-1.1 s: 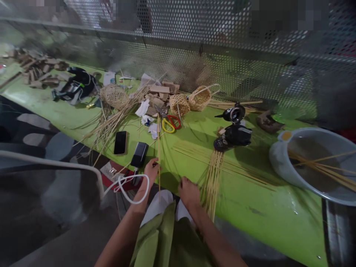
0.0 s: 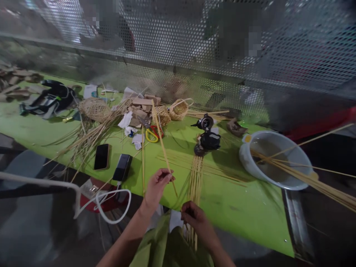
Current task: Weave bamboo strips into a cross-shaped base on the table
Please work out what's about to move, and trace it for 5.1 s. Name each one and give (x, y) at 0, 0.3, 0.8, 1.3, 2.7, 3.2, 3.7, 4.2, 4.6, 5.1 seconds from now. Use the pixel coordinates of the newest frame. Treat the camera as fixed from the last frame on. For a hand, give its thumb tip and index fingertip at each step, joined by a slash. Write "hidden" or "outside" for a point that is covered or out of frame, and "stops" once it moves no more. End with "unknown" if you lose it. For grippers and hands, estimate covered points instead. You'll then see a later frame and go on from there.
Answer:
long flat bamboo strip: (166, 159) (168, 153) (176, 155) (171, 159) (145, 157) (153, 152) (158, 153) (162, 154) (161, 154) (158, 157)
red and yellow handled scissors: (152, 132) (152, 132) (152, 132) (152, 132) (152, 134) (169, 163) (184, 193) (182, 199) (182, 195) (186, 200)
left hand: (173, 174)/(171, 173) (180, 175)/(176, 171) (183, 179)/(182, 177) (176, 182)/(173, 182) (147, 171)/(148, 164) (157, 168)/(157, 163) unknown
right hand: (180, 212)/(183, 212) (182, 210)/(184, 209) (190, 210)/(187, 208) (178, 214)/(175, 213) (155, 138)/(157, 132) (174, 177)/(170, 166) (186, 205)/(182, 193) (180, 210)/(180, 197) (176, 204)/(181, 192) (180, 203)/(180, 194)

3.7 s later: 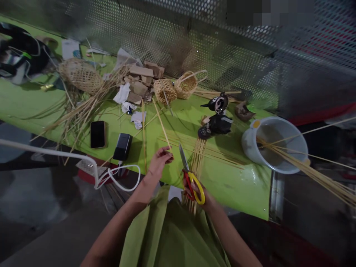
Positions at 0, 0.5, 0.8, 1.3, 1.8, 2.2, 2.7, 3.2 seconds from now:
red and yellow handled scissors: (189, 175) (187, 180) (187, 176) (191, 181) (189, 181) (189, 184) (189, 188) (189, 189)
right hand: (190, 185)/(185, 173) (184, 190)/(183, 177) (179, 184)/(183, 173) (184, 184)/(183, 175) (183, 183)/(181, 175) (186, 191)/(183, 180) (188, 197)/(182, 184) (188, 195)/(183, 186)

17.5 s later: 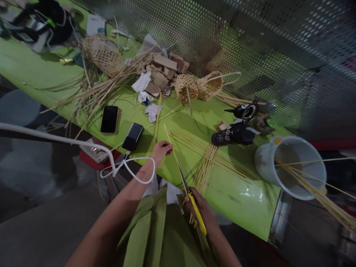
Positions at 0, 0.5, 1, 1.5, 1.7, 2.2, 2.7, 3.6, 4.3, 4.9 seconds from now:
long flat bamboo strip: (176, 158) (177, 159) (178, 163) (178, 167) (178, 168) (180, 177) (180, 182) (181, 188) (183, 198) (183, 202)

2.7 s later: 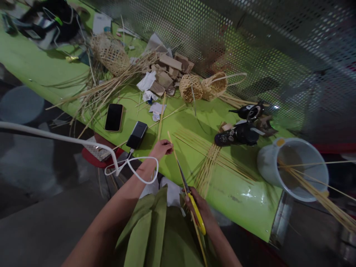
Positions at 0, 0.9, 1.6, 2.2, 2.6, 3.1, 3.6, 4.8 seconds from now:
long flat bamboo strip: (184, 180) (185, 186) (186, 196) (187, 200) (187, 202) (188, 203) stops
red and yellow handled scissors: (190, 195) (189, 192) (189, 192) (188, 194) (189, 192) (188, 191) (188, 191) (188, 188)
right hand: (185, 196)/(182, 192) (184, 192)/(181, 190) (183, 191)/(181, 189) (183, 195)/(181, 190) (183, 192)/(182, 190) (183, 190)/(181, 189) (183, 192)/(181, 189) (182, 187)/(181, 186)

